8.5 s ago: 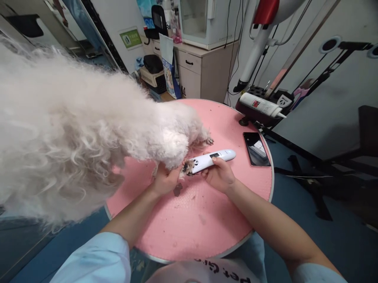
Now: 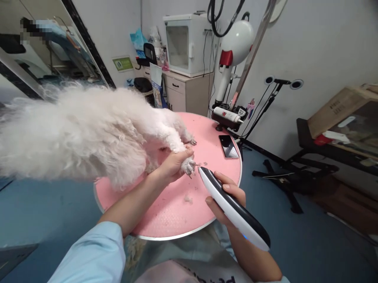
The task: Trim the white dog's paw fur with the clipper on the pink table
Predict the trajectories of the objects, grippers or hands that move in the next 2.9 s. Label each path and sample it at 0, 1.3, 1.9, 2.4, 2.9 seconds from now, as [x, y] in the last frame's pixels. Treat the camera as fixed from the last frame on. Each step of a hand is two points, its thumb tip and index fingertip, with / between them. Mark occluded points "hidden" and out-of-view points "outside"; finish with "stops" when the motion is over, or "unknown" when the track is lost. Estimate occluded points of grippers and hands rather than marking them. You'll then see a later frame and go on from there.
white electric pet clipper: [232, 208] [221, 159] [221, 160] [217, 174] [209, 181]
fluffy white dog: [97, 135] [93, 127] [100, 129] [96, 132] [94, 134]
left hand: [200, 149]/[189, 151] [194, 149]/[187, 152] [195, 151]/[187, 152] [194, 146]/[187, 151] [190, 140]/[186, 152]
right hand: [207, 198]/[224, 188] [208, 171]/[209, 156] [210, 160]/[212, 158] [196, 177]/[209, 162] [190, 179]/[200, 166]

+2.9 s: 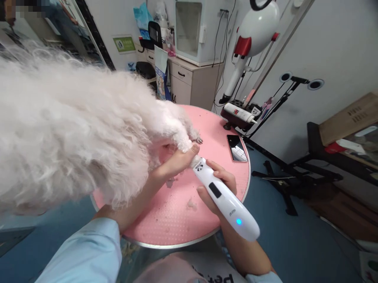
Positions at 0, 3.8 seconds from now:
white electric pet clipper: [223, 197] [190, 210]
right hand: [201, 190]/[214, 177] [183, 190]/[189, 185]

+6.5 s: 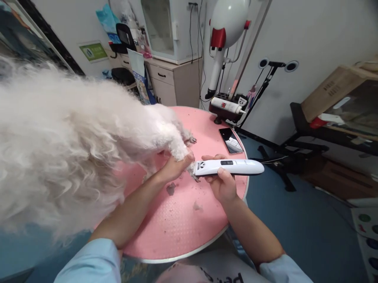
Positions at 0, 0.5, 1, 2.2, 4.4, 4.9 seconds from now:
white electric pet clipper: [229, 167] [227, 167] [244, 179] [240, 189] [251, 217] [259, 231]
fluffy white dog: [83, 145] [85, 143] [79, 151] [174, 131] hidden hidden
left hand: [195, 152]/[190, 161] [193, 151]/[189, 160] [188, 160]/[190, 155] [175, 168]/[172, 176] unknown
right hand: [218, 168]/[217, 160] [219, 167]/[215, 158] [236, 175]/[234, 169] [232, 189]/[228, 182] [220, 200]/[237, 188] [234, 216]/[251, 207]

